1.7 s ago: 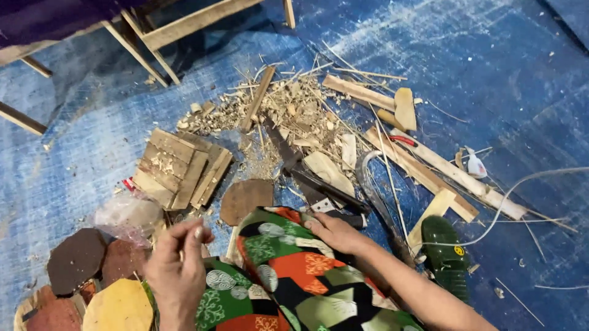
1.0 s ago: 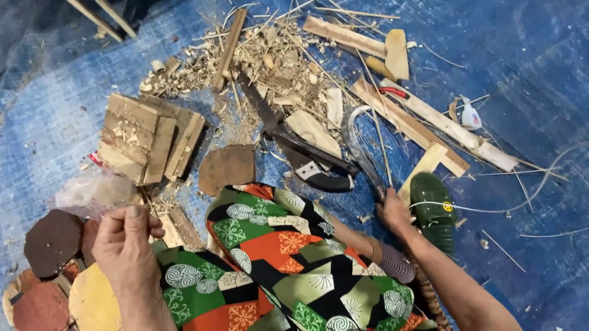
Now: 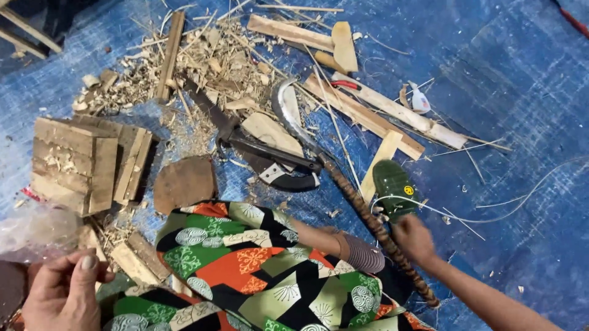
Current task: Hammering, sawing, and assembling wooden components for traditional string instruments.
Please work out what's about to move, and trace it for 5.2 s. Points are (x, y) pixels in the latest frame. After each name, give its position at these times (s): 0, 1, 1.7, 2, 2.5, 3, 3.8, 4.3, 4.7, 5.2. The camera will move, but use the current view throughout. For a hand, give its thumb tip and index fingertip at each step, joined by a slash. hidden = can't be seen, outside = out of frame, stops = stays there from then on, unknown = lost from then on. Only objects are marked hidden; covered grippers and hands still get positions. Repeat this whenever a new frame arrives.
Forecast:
sickle with long wooden handle: (336, 175) (341, 176) (327, 161) (277, 146) (164, 289) (190, 216) (336, 144) (301, 126) (254, 130) (254, 130)
green rubber slipper: (396, 193) (426, 197) (426, 197) (426, 197) hidden hidden hidden hidden hidden hidden
brown octagonal wooden board: (185, 183) (185, 183) (185, 183) (185, 183) (185, 183) (185, 183) (185, 183) (185, 183) (45, 119) outside
pale wooden slat: hidden hidden (174, 273) (174, 273) (174, 273) (174, 273) (174, 273) (174, 273) (46, 306) outside
brown octagonal paddle with pale wooden neck: hidden hidden hidden hidden hidden hidden hidden hidden (59, 221) (11, 183)
left hand: (88, 259)/(88, 259) (123, 262)/(116, 251) (129, 271)/(125, 264) (131, 263)/(131, 258) outside outside (178, 325)/(180, 317) outside/(180, 326) (94, 283)/(41, 297) (95, 211)/outside
right hand: (395, 227)/(398, 225) (369, 223)/(371, 220) (323, 170)/(325, 162) (280, 165)/(267, 141) (160, 267)/(127, 239) (164, 173)/(164, 177) (323, 135)/(325, 134) (299, 133)/(306, 129) (205, 109)/(207, 92) outside

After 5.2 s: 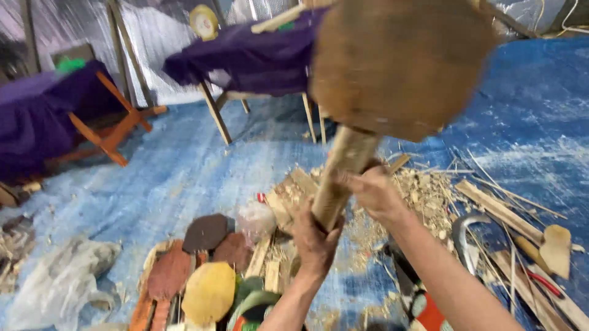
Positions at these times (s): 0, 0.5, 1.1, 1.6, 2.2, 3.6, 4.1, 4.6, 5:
brown octagonal wooden board: (400, 64) (344, 181) (315, 201) (346, 211) (368, 217) (364, 208) (365, 196) (349, 184) (368, 185)
pale wooden slat: (329, 202) (343, 265) (321, 260) (329, 271) (341, 283) (356, 279) (361, 277) (353, 273) (361, 261)
brown octagonal paddle with pale wooden neck: (306, 184) (333, 143) (297, 163) (307, 178) (326, 189) (336, 180) (341, 160) (311, 174) (322, 218)
left hand: (344, 217)/(311, 194) (311, 216)/(292, 195) (286, 224)/(279, 206) (320, 240)/(298, 212) (346, 246)/(315, 218) (350, 222)/(310, 190) (374, 258)/(357, 233) (357, 238)/(338, 220) (347, 247)/(330, 225)
right hand: (329, 171)/(339, 146) (333, 247)/(340, 232) (371, 206)/(369, 187) (353, 160)/(342, 154) (395, 169)/(382, 161) (402, 151)/(393, 159) (402, 136)/(402, 147) (332, 244)/(361, 215) (356, 239)/(357, 231)

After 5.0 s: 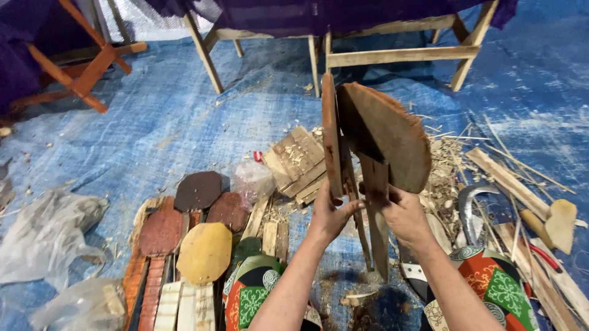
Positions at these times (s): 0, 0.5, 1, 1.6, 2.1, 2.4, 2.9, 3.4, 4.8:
brown octagonal wooden board: (387, 136) (415, 112) (401, 118) (391, 136) (366, 135) (343, 137) (322, 146) (332, 142) (359, 142)
pale wooden slat: (377, 216) (378, 216) (385, 229) (388, 242) (375, 244) (362, 245) (340, 242) (344, 235) (357, 233)
brown octagonal paddle with pale wooden neck: (339, 170) (307, 161) (306, 164) (263, 214) (280, 277) (284, 263) stops
left hand: (364, 201)/(346, 178) (321, 181)/(313, 172) (315, 176)/(309, 177) (260, 206)/(249, 214) (260, 248)/(239, 262) (315, 186)/(292, 160) (324, 171)/(317, 174) (332, 167)/(323, 181) (353, 188)/(349, 181)
right hand: (374, 194)/(375, 185) (389, 176)/(382, 174) (398, 177)/(386, 184) (410, 173)/(384, 198) (387, 177)/(370, 193) (362, 175)/(353, 199) (310, 206)/(342, 177) (331, 217)/(340, 186) (345, 206)/(360, 186)

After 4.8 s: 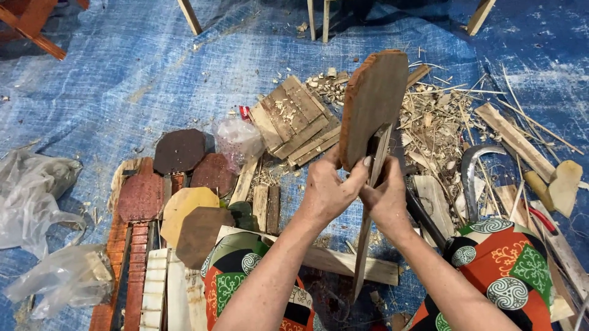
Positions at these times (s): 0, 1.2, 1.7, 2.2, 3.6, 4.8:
brown octagonal wooden board: (374, 106) (377, 111) (372, 112) (366, 113) (377, 102) (323, 124)
pale wooden slat: (368, 213) (369, 221) (365, 222) (365, 220) (364, 211) (349, 221)
left hand: (367, 163)/(361, 154) (368, 170)/(365, 170) (362, 170)/(355, 171) (361, 170)/(354, 164) (339, 155)/(336, 147) (277, 143)/(277, 130)
right hand: (354, 181)/(371, 158) (352, 188)/(374, 166) (347, 188)/(372, 170) (342, 192)/(370, 172) (345, 186)/(373, 169) (323, 204)/(339, 195)

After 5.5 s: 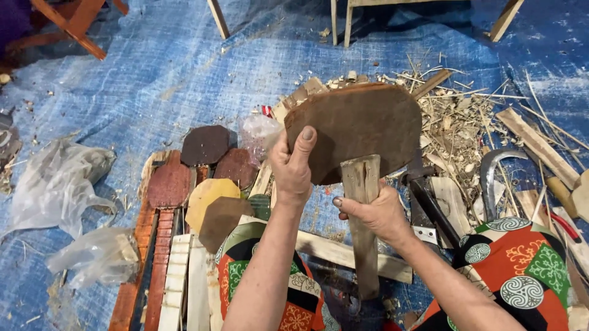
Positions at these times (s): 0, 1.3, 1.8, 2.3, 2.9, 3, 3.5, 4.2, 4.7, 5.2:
brown octagonal wooden board: (354, 131) (513, 32) (388, 137) (355, 158) (356, 173) (356, 174) (355, 175) stops
pale wooden slat: (364, 225) (425, 82) (304, 166) (304, 178) (308, 194) (309, 195) (308, 193) (289, 183) (303, 159) (303, 159)
black claw hammer: (436, 214) (436, 214) (436, 214) (424, 201) (399, 209) (399, 205) (396, 205) (415, 198) (408, 204) (407, 204)
left hand: (309, 126)/(311, 129) (384, 160)/(364, 84) (311, 189)/(314, 156) (310, 206)/(312, 177) (316, 217)/(319, 188) (317, 217)/(318, 189) (315, 218)/(315, 189) (298, 208)/(287, 183) (333, 173)/(331, 168) (342, 168)/(337, 174)
right hand: (336, 203)/(347, 199) (401, 64)/(402, 64) (423, 166)/(429, 164) (413, 198)/(419, 190) (387, 208)/(387, 207) (385, 207)/(385, 204) (384, 208)/(386, 202) (400, 199)/(404, 195) (391, 206)/(396, 204) (391, 205)/(393, 202)

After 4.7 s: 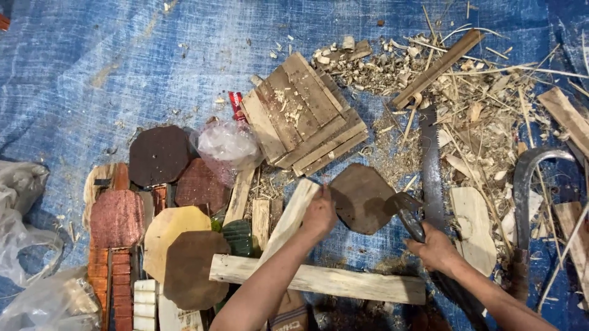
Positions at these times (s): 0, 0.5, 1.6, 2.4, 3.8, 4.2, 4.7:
black claw hammer: (430, 246) (429, 249) (412, 254) (413, 253) (409, 251) stops
left hand: (329, 202)/(325, 189) (342, 194)/(335, 201) (351, 192)/(356, 183) (365, 187)/(356, 186) (358, 198)/(344, 200) (368, 192)/(357, 195) (366, 188)/(354, 194)
right hand: (406, 244)/(412, 240) (407, 246)/(410, 239) (406, 264)/(405, 255) (408, 264)/(405, 256) (407, 264)/(403, 251) (405, 260)/(401, 245) (409, 262)/(407, 255)

